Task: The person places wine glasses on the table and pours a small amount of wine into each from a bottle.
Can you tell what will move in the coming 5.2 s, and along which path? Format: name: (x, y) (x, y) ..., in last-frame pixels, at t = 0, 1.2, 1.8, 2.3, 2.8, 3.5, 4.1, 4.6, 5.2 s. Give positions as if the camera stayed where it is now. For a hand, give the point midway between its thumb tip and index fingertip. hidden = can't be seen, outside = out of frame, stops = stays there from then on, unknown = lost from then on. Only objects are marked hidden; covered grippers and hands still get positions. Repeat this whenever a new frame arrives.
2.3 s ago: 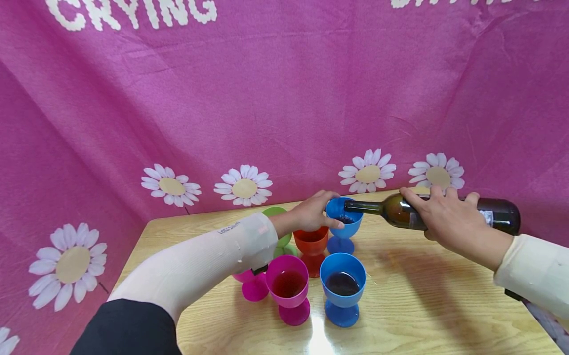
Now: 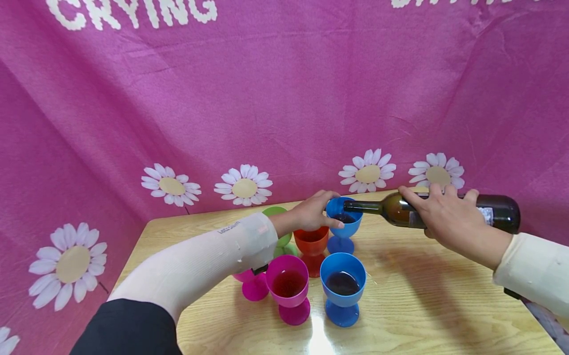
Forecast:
dark green glass wine bottle: (433, 211) (432, 213) (428, 219) (421, 226) (413, 230) (404, 233) (396, 238) (393, 241) (396, 244)
right hand: (409, 209) (409, 213) (408, 216) (406, 222) (404, 225) (396, 227) (390, 229) (389, 229) (391, 234)

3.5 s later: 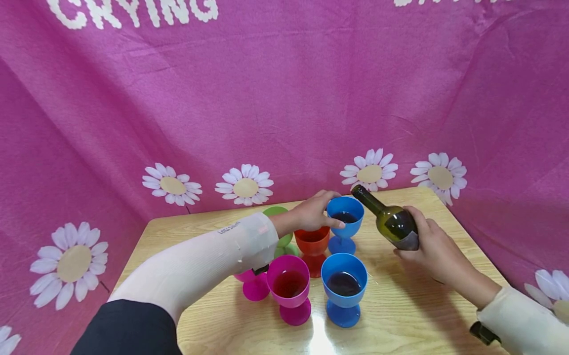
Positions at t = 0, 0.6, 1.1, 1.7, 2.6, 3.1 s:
dark green glass wine bottle: (405, 234) (398, 238) (395, 241) (397, 245) (402, 249) (402, 249)
right hand: (398, 227) (392, 230) (391, 230) (393, 235) (396, 240) (397, 240)

